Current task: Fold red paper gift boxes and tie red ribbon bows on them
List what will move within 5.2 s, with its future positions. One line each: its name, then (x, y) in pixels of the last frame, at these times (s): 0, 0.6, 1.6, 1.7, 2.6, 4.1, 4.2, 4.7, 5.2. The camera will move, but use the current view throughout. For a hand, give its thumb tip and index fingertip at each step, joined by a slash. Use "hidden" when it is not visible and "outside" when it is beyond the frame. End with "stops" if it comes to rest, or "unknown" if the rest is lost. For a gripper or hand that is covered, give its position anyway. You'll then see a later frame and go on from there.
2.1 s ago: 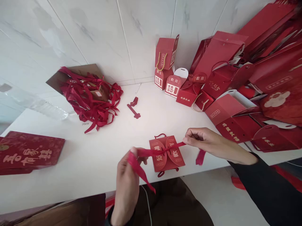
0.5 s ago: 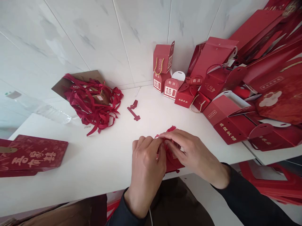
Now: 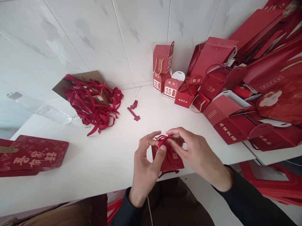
red ribbon: (164, 142) (164, 144) (166, 144) (165, 144) (162, 143) (164, 147) (164, 147) (164, 153) (163, 151)
left hand: (162, 146)/(163, 149) (161, 144)/(164, 143) (165, 146)/(169, 147) (163, 144)/(167, 144) (167, 146)/(168, 161) (160, 151)/(162, 146) (160, 152)/(163, 149) (153, 163)/(158, 166) (149, 158)/(152, 167)
right hand: (170, 139)/(167, 136) (175, 143)/(170, 144) (174, 144)/(170, 139) (176, 145)/(173, 145) (171, 142)/(168, 146) (169, 143)/(166, 149) (170, 143)/(166, 147) (177, 137)/(174, 139) (176, 138)/(174, 140)

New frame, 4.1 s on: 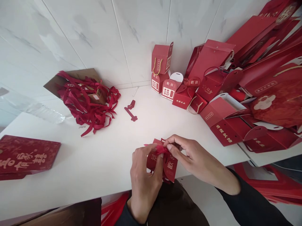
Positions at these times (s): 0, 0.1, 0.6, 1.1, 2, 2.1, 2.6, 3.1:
red ribbon: (161, 149) (161, 150) (161, 155) (160, 154) (160, 154) stops
left hand: (157, 153)/(159, 148) (157, 154)/(161, 152) (150, 165)/(155, 169) (146, 161)/(149, 170) (150, 160)/(151, 167) (148, 158)/(151, 167) (152, 163)/(153, 167) (153, 164)/(152, 168)
right hand: (166, 145)/(164, 152) (167, 145)/(164, 149) (174, 139)/(172, 141) (174, 140)/(172, 141) (171, 142)/(170, 146) (171, 141)/(171, 145) (176, 146)/(169, 147) (169, 141)/(163, 126)

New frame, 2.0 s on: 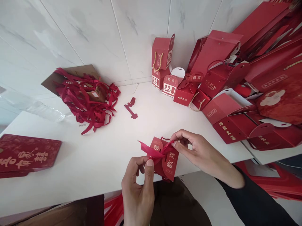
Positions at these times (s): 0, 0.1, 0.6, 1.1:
right hand: (171, 140)/(171, 144) (172, 139)/(172, 144) (177, 145)/(170, 146) (170, 139)/(163, 124)

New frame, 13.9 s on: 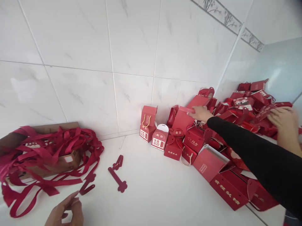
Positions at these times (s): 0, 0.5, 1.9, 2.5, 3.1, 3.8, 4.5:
plain red gift box with punched holes: (184, 120) (182, 109) (152, 210) (149, 219) (118, 204) outside outside
dark red strap handle with flower end: (118, 163) (118, 163) (118, 163) (118, 163) (120, 161) (158, 187) outside
right hand: (187, 107)/(188, 104) (187, 99)/(188, 98) (150, 183)/(153, 189) (148, 184)/(150, 202) (124, 168)/(125, 165) (158, 176)/(157, 180) outside

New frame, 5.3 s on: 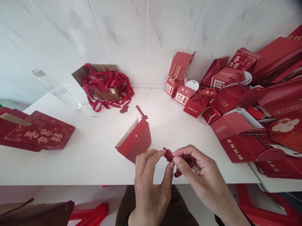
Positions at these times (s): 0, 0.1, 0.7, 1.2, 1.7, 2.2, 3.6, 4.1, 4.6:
plain red gift box with punched holes: (135, 142) (135, 142) (135, 142) (135, 142) (135, 142) (135, 142) (136, 143) (152, 159) (153, 160)
dark red strap handle with flower end: (178, 161) (179, 160) (179, 159) (181, 161) (176, 162) (166, 173) (184, 161) (175, 168) (165, 155)
left hand: (167, 161)/(166, 152) (167, 161)/(168, 152) (167, 159)/(167, 157) (169, 168)/(172, 164) (165, 162)/(166, 169) (166, 162)/(166, 170) (134, 147)/(112, 134) (143, 166)/(145, 155) (147, 168)/(150, 151)
right hand: (174, 157)/(172, 160) (175, 157)/(172, 160) (171, 159)/(166, 159) (172, 157)/(170, 164) (170, 161)/(164, 164) (168, 164)/(168, 170) (177, 157)/(177, 155) (175, 163)/(173, 163) (170, 154)/(167, 152)

